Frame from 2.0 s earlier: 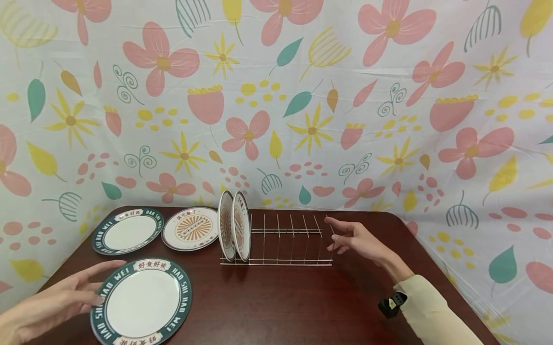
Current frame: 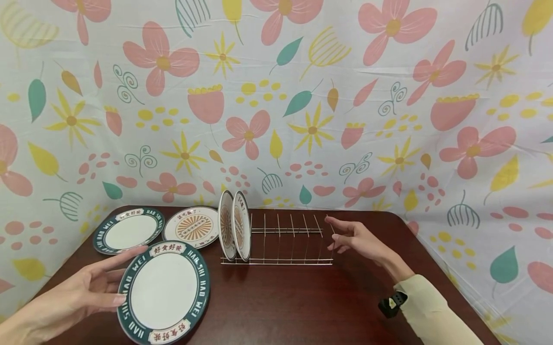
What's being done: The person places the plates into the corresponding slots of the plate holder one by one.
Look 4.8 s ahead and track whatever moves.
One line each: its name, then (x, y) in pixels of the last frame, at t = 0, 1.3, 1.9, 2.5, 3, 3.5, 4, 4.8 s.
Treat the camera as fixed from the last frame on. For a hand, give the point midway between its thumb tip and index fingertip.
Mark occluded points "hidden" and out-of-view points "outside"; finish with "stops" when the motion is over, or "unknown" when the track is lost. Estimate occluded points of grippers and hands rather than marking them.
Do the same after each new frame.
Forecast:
white plate with teal rim: (163, 292) (190, 296) (207, 294) (224, 286) (232, 278) (236, 267) (243, 259) (248, 247)
left hand: (144, 269) (172, 275) (192, 275) (212, 266) (224, 260) (235, 254) (243, 248) (252, 239)

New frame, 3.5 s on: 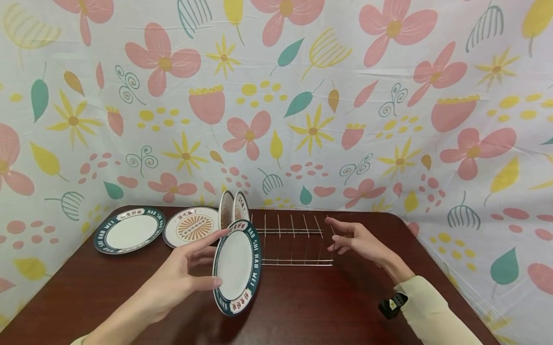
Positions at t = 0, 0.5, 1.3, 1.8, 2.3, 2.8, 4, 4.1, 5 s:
white plate with teal rim: (237, 267) (243, 259) (248, 247) (251, 246) (253, 245) (254, 239) (257, 230) stops
left hand: (235, 254) (243, 248) (252, 239) (256, 237) (260, 239) (262, 234) (265, 222) stops

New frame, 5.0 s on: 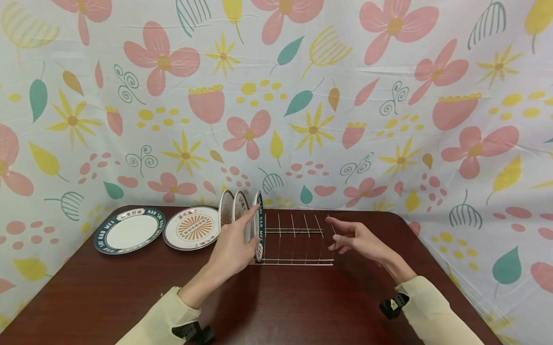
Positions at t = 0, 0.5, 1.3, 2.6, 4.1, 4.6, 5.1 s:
white plate with orange sunburst: (194, 228) (194, 228) (194, 228) (195, 227) (168, 265) (163, 265) (161, 268)
left hand: (268, 221) (266, 229) (215, 245) (182, 237) (149, 269) (144, 263) (141, 256)

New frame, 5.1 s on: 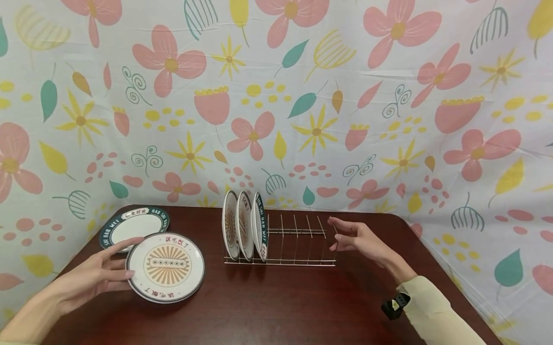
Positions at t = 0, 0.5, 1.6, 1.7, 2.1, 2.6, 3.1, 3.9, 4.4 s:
white plate with orange sunburst: (166, 266) (167, 269) (200, 291) (206, 292) (232, 292) (255, 274) (263, 257) (272, 246) (273, 245)
left hand: (147, 254) (150, 256) (187, 274) (192, 276) (219, 277) (250, 264) (266, 249) (282, 238) (283, 237)

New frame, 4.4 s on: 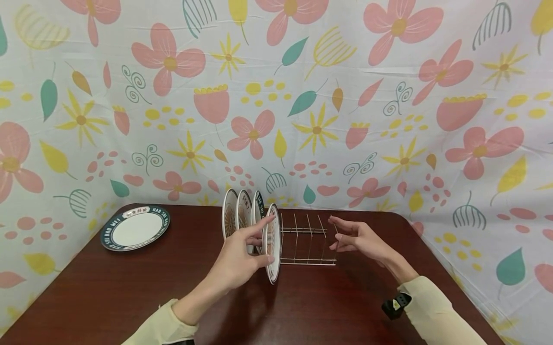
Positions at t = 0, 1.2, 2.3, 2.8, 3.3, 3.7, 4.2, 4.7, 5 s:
white plate with orange sunburst: (273, 243) (274, 228) (268, 224) stops
left hand: (283, 236) (285, 222) (171, 196) (123, 217) (120, 229) (129, 230) (131, 227) (132, 218) (137, 216)

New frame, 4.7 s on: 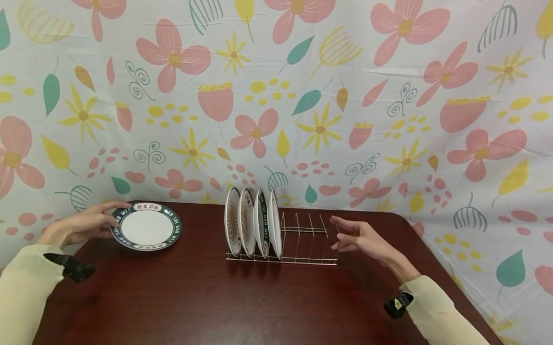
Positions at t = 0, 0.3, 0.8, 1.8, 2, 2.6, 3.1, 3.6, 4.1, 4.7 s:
white plate with teal rim: (146, 226) (150, 226) (156, 227) (159, 246) (169, 256) (209, 290) (249, 295) (275, 288) (283, 265) (288, 248)
left hand: (134, 215) (139, 213) (149, 207) (149, 223) (156, 233) (197, 267) (240, 275) (271, 269) (287, 253) (299, 237)

